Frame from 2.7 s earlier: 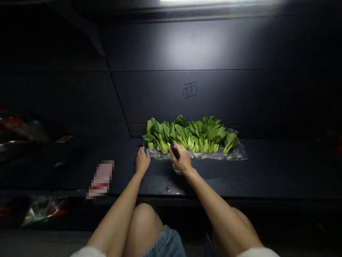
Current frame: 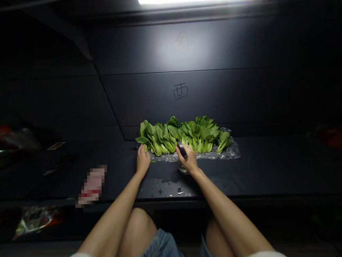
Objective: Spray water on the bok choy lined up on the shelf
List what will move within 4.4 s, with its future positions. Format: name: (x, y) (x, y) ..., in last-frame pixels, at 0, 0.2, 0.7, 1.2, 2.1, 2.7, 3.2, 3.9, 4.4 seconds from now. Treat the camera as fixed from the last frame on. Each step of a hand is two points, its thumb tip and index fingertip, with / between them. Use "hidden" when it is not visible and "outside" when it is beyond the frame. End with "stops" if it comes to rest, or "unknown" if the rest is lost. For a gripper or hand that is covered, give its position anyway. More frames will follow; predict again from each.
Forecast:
clear spray bottle with black trigger head: (183, 159) (187, 159) (195, 158) (199, 157) (210, 158) (212, 158) (210, 158) (204, 159) (202, 159)
left hand: (146, 152)/(146, 144) (158, 151)/(155, 143) (166, 154)/(158, 143) (173, 160)/(164, 145) unknown
right hand: (176, 148)/(176, 148) (181, 147)/(181, 147) (192, 145)/(191, 146) (197, 144)/(196, 145) (209, 144)/(208, 145) (211, 144)/(210, 145) (207, 144)/(206, 146) (198, 146)/(197, 146) (196, 146)/(195, 148)

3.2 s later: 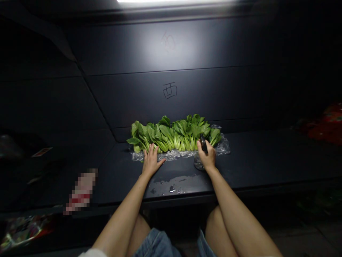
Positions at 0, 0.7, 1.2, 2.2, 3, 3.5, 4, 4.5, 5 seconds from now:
clear spray bottle with black trigger head: (201, 155) (195, 156) (193, 157) (196, 156) (202, 156) (200, 156) (192, 158) (188, 157) (184, 157)
right hand: (198, 141)/(198, 143) (189, 144)/(189, 144) (187, 144)/(187, 146) (191, 143)/(191, 145) (201, 141)/(199, 144) (196, 143)/(196, 145) (187, 144)/(187, 145) (183, 145)/(183, 144) (178, 145)/(178, 145)

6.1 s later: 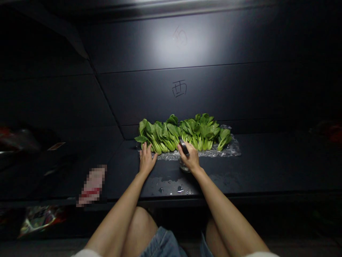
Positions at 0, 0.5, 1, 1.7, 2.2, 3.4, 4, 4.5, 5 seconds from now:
clear spray bottle with black trigger head: (184, 157) (182, 157) (179, 157) (173, 158) (170, 158) (163, 160) (178, 157) (183, 156) (195, 155)
left hand: (156, 152)/(152, 144) (155, 153)/(151, 146) (154, 152)/(151, 146) (145, 153)/(144, 147) (143, 153)/(144, 147) (141, 154)/(143, 148) (142, 155)/(144, 148) (145, 153)/(143, 148) (151, 155)/(148, 147)
right hand: (178, 145)/(179, 145) (176, 146)/(176, 145) (173, 146)/(173, 146) (166, 147)/(166, 147) (162, 148)/(163, 147) (152, 152)/(153, 150) (172, 146)/(172, 146) (178, 145)/(177, 145) (192, 142)/(196, 137)

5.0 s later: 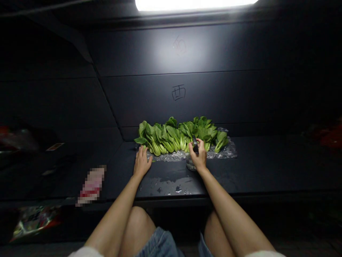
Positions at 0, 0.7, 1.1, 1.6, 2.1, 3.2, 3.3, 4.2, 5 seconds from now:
clear spray bottle with black trigger head: (193, 156) (197, 158) (197, 158) (197, 158) (197, 158) (197, 158) (197, 158) (197, 154) (178, 154)
left hand: (150, 156)/(147, 148) (160, 153)/(157, 143) (168, 151)/(155, 133) (167, 158)/(159, 141) (171, 160)/(166, 147) (154, 142)/(159, 161) (155, 141)/(161, 160) (200, 151)/(195, 141) (180, 148)/(180, 142)
right hand: (190, 143)/(194, 139) (204, 146)/(213, 135) (181, 146)/(187, 124) (179, 155)/(184, 135) (173, 155)/(174, 148) (192, 139)/(188, 158) (192, 137)/(187, 158) (232, 147)/(217, 150) (202, 146)/(202, 142)

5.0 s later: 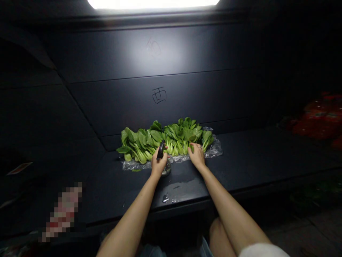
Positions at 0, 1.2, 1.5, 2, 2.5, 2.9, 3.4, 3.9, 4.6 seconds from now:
left hand: (166, 153)/(166, 146) (169, 153)/(167, 148) (171, 153)/(170, 150) (173, 155)/(174, 151) (171, 154)/(173, 150) (171, 154)/(172, 150) stops
right hand: (189, 147)/(190, 144) (186, 147)/(198, 140) (190, 148)/(198, 141) (189, 148)/(198, 141) (190, 146)/(197, 137) (189, 148)/(201, 139) (185, 145)/(194, 137) (179, 151)/(187, 146) (186, 145)/(189, 146)

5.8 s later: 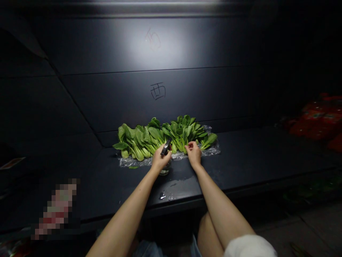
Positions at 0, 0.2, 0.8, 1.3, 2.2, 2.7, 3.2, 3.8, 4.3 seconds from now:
right hand: (186, 145)/(187, 145) (185, 145)/(187, 146) (186, 144)/(186, 144) (182, 148)/(182, 144) (178, 148)/(179, 143) (180, 145)/(183, 145) (185, 146)/(188, 143) (189, 146)/(194, 142) (185, 150)/(190, 144)

